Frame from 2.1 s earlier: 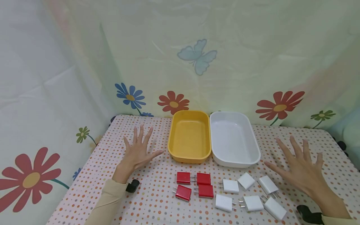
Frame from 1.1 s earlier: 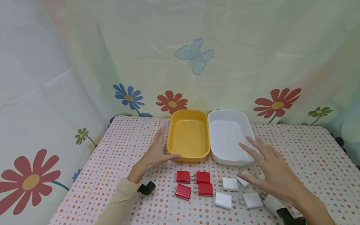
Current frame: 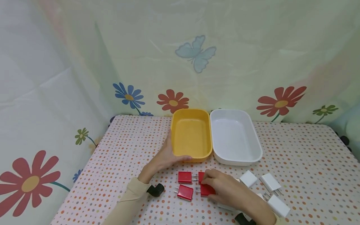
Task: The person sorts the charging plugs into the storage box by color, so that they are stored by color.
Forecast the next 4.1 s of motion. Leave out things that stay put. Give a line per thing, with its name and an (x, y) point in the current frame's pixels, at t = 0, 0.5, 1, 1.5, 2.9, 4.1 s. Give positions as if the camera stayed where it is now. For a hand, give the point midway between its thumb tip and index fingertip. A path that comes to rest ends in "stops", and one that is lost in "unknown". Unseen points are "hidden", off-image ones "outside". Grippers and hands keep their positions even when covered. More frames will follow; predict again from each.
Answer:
red charging plug: (207, 191) (207, 191) (207, 194) (209, 187) (198, 144) (182, 146)
right hand: (212, 193) (212, 194) (211, 197) (212, 190) (203, 146) (186, 148)

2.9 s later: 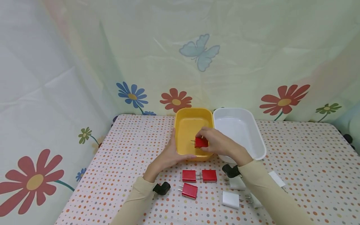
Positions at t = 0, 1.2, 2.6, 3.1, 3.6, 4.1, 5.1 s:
red charging plug: (201, 142) (185, 145) stops
red charging plug: (190, 191) (190, 191) (190, 191) (190, 191) (190, 191) (190, 191) (201, 173)
right hand: (206, 145) (189, 147) (189, 148) (193, 180) (195, 193) (195, 192) (205, 175)

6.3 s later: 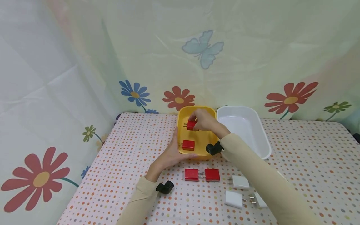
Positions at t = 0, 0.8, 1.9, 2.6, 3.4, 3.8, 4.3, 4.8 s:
red charging plug: (192, 126) (191, 133) stops
right hand: (199, 126) (198, 133) (193, 132) (202, 134) (217, 169) (216, 178) stops

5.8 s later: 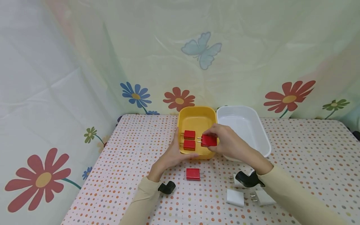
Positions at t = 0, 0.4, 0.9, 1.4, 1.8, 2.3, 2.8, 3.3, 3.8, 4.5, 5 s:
red charging plug: (193, 174) (193, 174) (193, 174) (193, 174) (193, 174) (193, 174) (193, 174) (193, 174) (192, 175) (192, 175) (202, 163)
right hand: (213, 143) (212, 142) (211, 146) (211, 146) (211, 145) (209, 143) (205, 162) (202, 174) (200, 175) (198, 176) (206, 165)

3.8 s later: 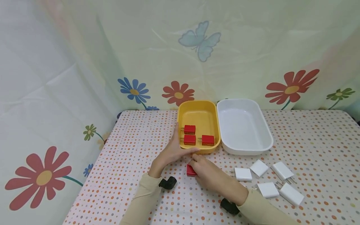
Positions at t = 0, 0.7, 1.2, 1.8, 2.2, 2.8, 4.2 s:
red charging plug: (193, 170) (193, 170) (203, 158) (202, 122) (202, 122) (204, 128) (204, 130)
right hand: (201, 170) (199, 171) (207, 161) (209, 124) (208, 124) (209, 129) (210, 126)

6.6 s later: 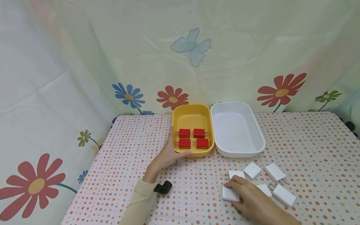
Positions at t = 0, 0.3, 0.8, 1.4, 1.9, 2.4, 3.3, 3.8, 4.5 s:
white charging plug: (231, 193) (232, 191) (236, 148) (230, 141) (227, 141) (224, 141) stops
right hand: (235, 197) (235, 194) (241, 152) (235, 143) (232, 143) (228, 142) (231, 138) (238, 151) (239, 178)

